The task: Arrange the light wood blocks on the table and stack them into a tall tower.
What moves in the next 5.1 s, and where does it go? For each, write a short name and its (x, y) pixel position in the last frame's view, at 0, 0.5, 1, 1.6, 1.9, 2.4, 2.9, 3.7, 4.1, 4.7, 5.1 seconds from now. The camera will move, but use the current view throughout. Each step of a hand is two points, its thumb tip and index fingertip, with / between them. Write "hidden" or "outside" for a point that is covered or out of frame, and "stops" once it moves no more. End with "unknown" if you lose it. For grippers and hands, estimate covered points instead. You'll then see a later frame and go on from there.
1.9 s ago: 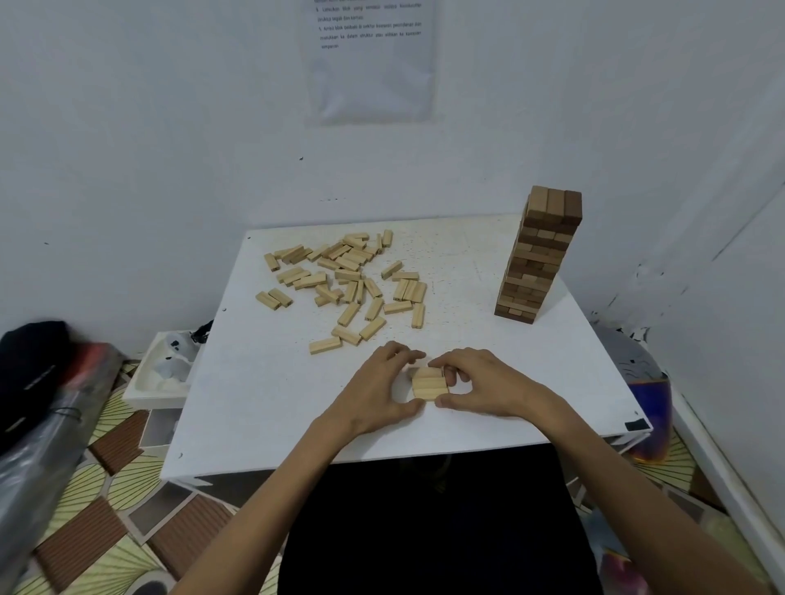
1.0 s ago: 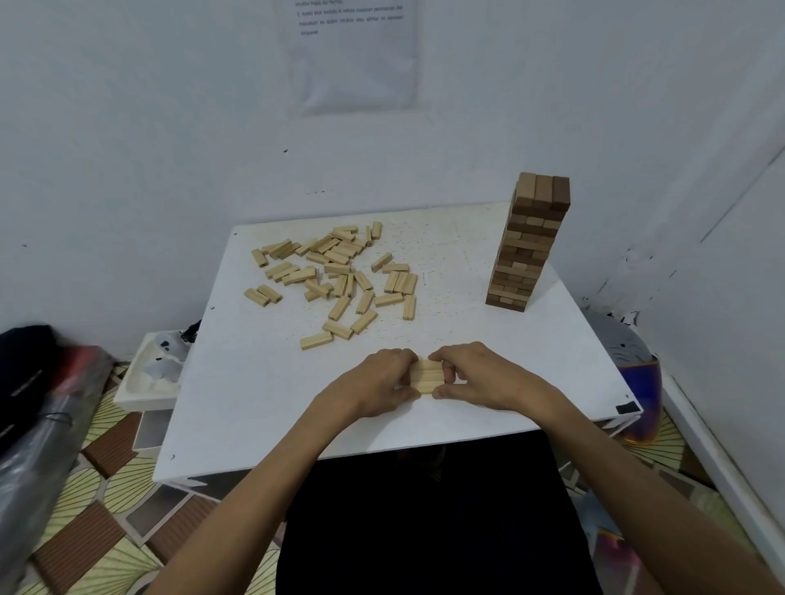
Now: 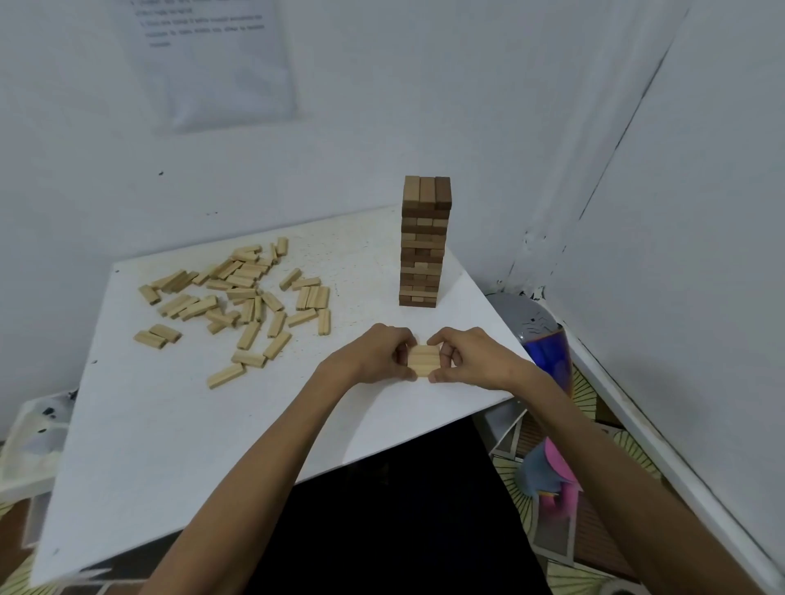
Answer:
light wood block: (277, 345) (277, 345) (277, 345) (277, 345) (277, 345) (277, 345) (277, 344) (276, 342) (283, 366) (314, 412) (312, 403)
pair of light wood blocks: (314, 319) (314, 319) (314, 319) (314, 319) (314, 319) (314, 319) (314, 319) (303, 323) (327, 363) (328, 391) (328, 392)
left hand: (413, 377)/(413, 351) (412, 375)/(411, 348) (412, 373)/(411, 351) (413, 373)/(412, 348) (413, 377)/(413, 341) (387, 377)/(382, 341) (300, 344)/(298, 322) (277, 346)/(262, 314) (283, 373)/(269, 340) (311, 432)/(304, 373) (324, 418)/(312, 379)
right hand: (430, 378)/(428, 345) (429, 378)/(429, 346) (429, 377)/(429, 345) (429, 378)/(429, 345) (431, 379)/(429, 337) (411, 370)/(406, 336) (336, 347)/(330, 329) (322, 325)/(292, 299) (332, 379)/(309, 320) (346, 392)/(337, 372) (333, 411)/(322, 370)

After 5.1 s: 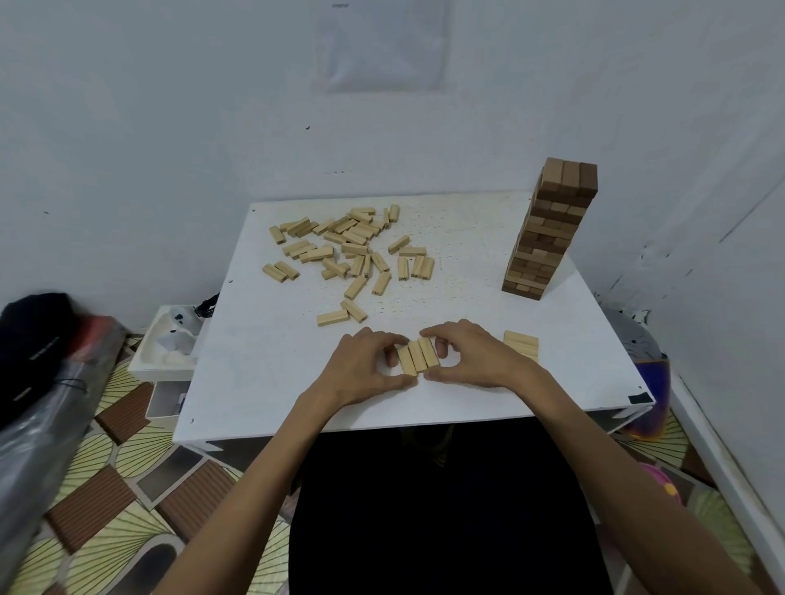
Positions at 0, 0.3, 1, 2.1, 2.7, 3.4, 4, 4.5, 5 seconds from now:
light wood block: (406, 361) (406, 359) (407, 359) (512, 340) stops
pair of light wood blocks: (423, 355) (422, 356) (424, 358) (531, 343) stops
left hand: (418, 377)/(409, 339) (417, 376)/(410, 340) (419, 374)/(416, 345) (520, 359)/(519, 325) (520, 358)/(519, 325) (520, 359)/(517, 327) (520, 359)/(517, 327) (510, 360)/(512, 321) (508, 360)/(511, 325)
right hand: (425, 373)/(419, 333) (421, 375)/(420, 337) (421, 376)/(420, 342) (523, 363)/(524, 330) (523, 361)/(525, 329) (524, 361)/(527, 329) (523, 361)/(527, 328) (529, 367)/(535, 323) (530, 365)/(532, 329)

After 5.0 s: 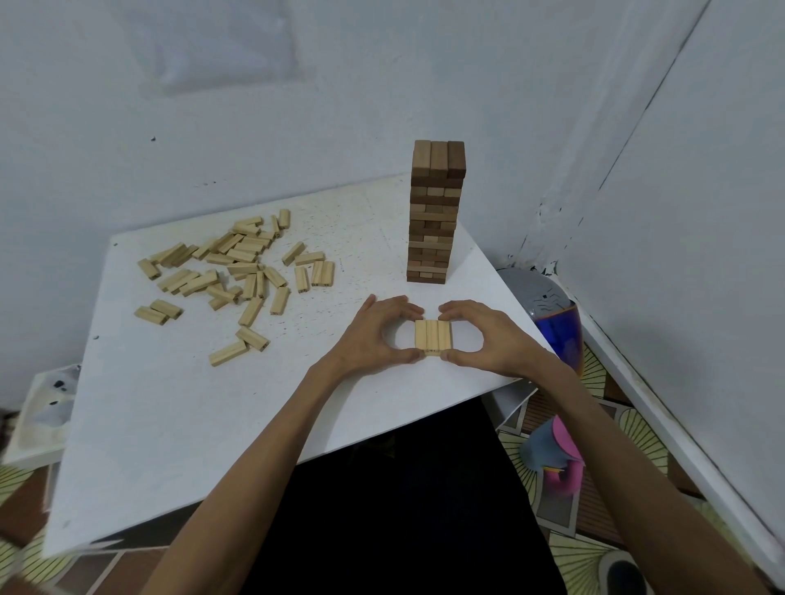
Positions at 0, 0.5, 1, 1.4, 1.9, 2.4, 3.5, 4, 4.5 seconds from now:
light wood block: (302, 278) (302, 278) (302, 278) (302, 278) (302, 278) (302, 278) (298, 280) (294, 289) (291, 344)
pair of light wood blocks: (323, 272) (323, 272) (323, 272) (323, 272) (323, 272) (323, 272) (319, 271) (320, 279) (329, 343)
left hand: (422, 354)/(419, 317) (423, 353)/(420, 317) (425, 352)/(419, 315) (425, 353)/(420, 314) (403, 347)/(400, 311) (301, 333)/(308, 319) (300, 293)/(292, 259) (298, 302)/(285, 261) (295, 359)/(277, 303)
right hand: (443, 354)/(440, 317) (443, 354)/(440, 319) (442, 354)/(439, 318) (442, 355)/(439, 318) (418, 344)/(417, 299) (340, 330)/(331, 311) (315, 288)/(317, 241) (309, 296)/(314, 243) (321, 361)/(320, 293)

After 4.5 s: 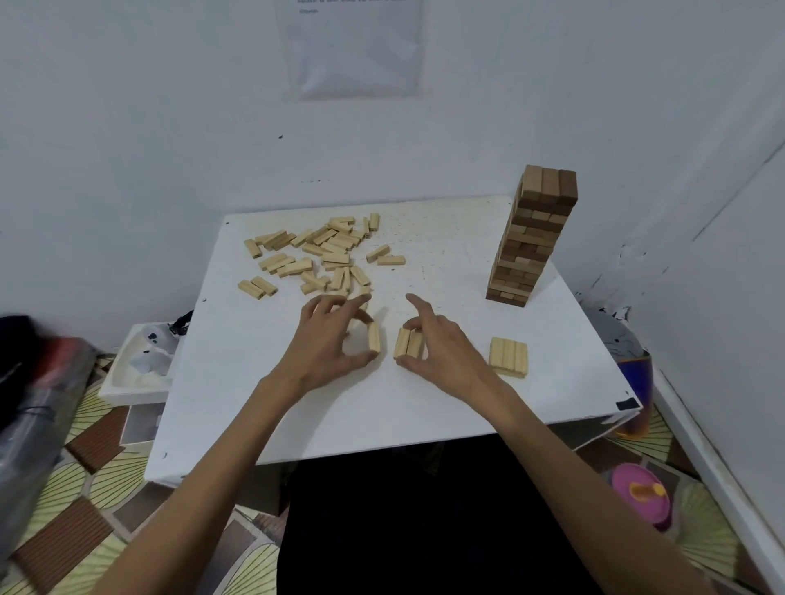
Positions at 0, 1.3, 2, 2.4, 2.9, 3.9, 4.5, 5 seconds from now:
light wood block: (374, 337) (393, 385) (394, 385) (396, 385) (466, 356) (513, 356) stops
pair of light wood blocks: (408, 343) (390, 370) (391, 369) (394, 368) (467, 340) (516, 342) stops
left hand: (376, 352)/(367, 297) (388, 392)/(374, 357) (386, 391)/(377, 366) (388, 391)/(381, 365) (460, 366)/(454, 332) (502, 363)/(500, 334) stops
right hand: (400, 358)/(409, 294) (401, 385)/(390, 352) (400, 384)/(393, 354) (404, 388)/(395, 355) (469, 366)/(470, 328) (520, 368)/(523, 339) stops

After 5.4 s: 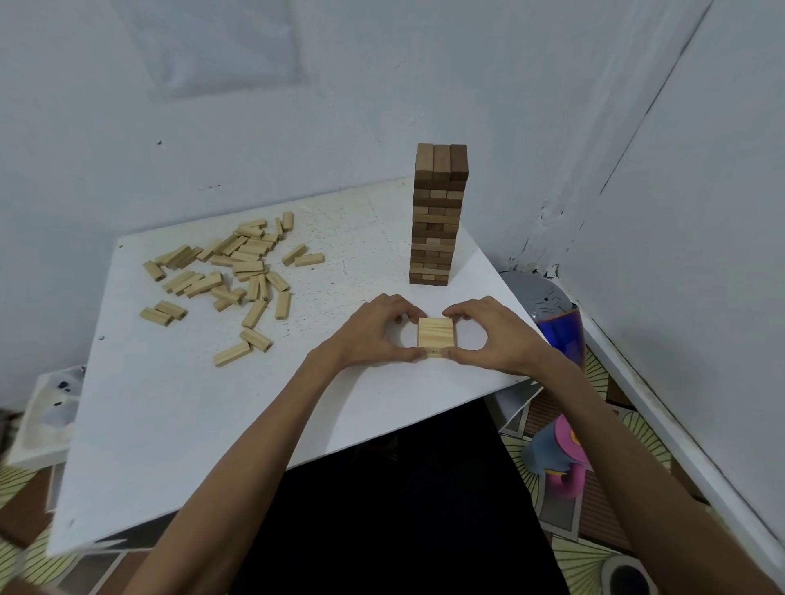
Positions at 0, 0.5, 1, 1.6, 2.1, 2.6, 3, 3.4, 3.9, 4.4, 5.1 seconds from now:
pair of light wood blocks: (244, 347) (244, 347) (244, 347) (244, 347) (253, 345) (254, 351) (273, 377) (291, 379) (294, 379) (296, 379) (378, 332)
light wood block: (282, 305) (282, 305) (282, 305) (282, 305) (290, 322) (307, 336) (323, 359) (314, 368) (317, 371) (319, 370) (398, 329)
left hand: (426, 354)/(424, 321) (412, 355)/(414, 315) (366, 344)/(367, 317) (248, 363)/(246, 337) (245, 355)/(245, 320) (259, 362)/(252, 336) (279, 387)/(264, 350) (303, 397)/(289, 356) (297, 397)/(290, 357) (302, 395)/(295, 364) (383, 351)/(376, 314)
right hand: (445, 351)/(446, 313) (447, 359)/(446, 305) (395, 346)/(393, 303) (295, 344)/(287, 321) (297, 335)/(279, 310) (296, 355)/(292, 307) (320, 378)/(329, 331) (314, 384)/(306, 351) (308, 395)/(302, 355) (307, 393)/(302, 355) (389, 351)/(382, 314)

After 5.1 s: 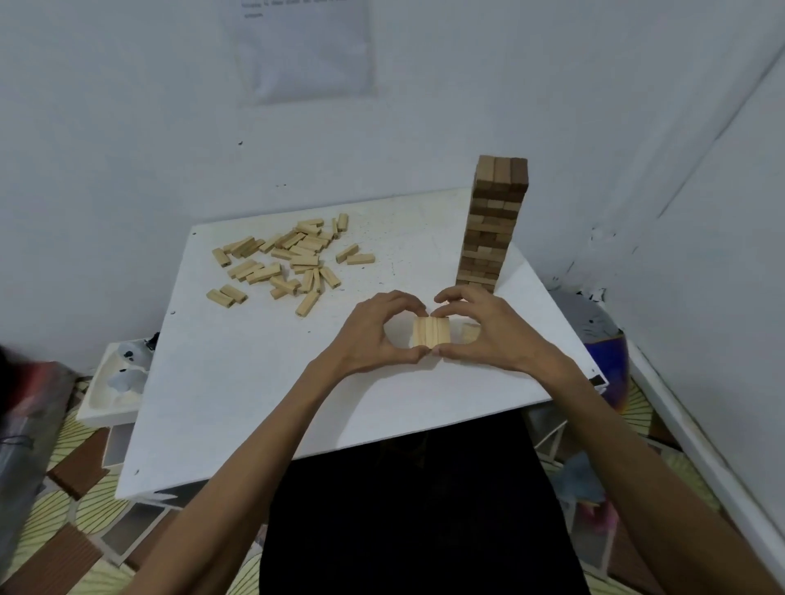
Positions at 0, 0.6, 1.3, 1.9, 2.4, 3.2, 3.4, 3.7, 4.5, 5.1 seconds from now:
pair of light wood blocks: (426, 331) (475, 332) stops
light wood block: (444, 331) (494, 333) stops
left hand: (429, 350)/(425, 315) (478, 346)/(476, 316) (479, 348)/(476, 318) (479, 349)/(475, 318) (472, 358)/(470, 317) (471, 350)/(467, 316) (472, 349)/(467, 317) (472, 351)/(467, 317) (437, 336)/(434, 311) (319, 322)/(316, 305)
right hand: (435, 350)/(430, 315) (484, 354)/(482, 319) (485, 354)/(483, 318) (484, 354)/(485, 319) (487, 358)/(487, 311) (491, 357)/(490, 319) (491, 357)/(490, 320) (490, 358)/(489, 319) (459, 341)/(461, 301) (355, 322)/(350, 304)

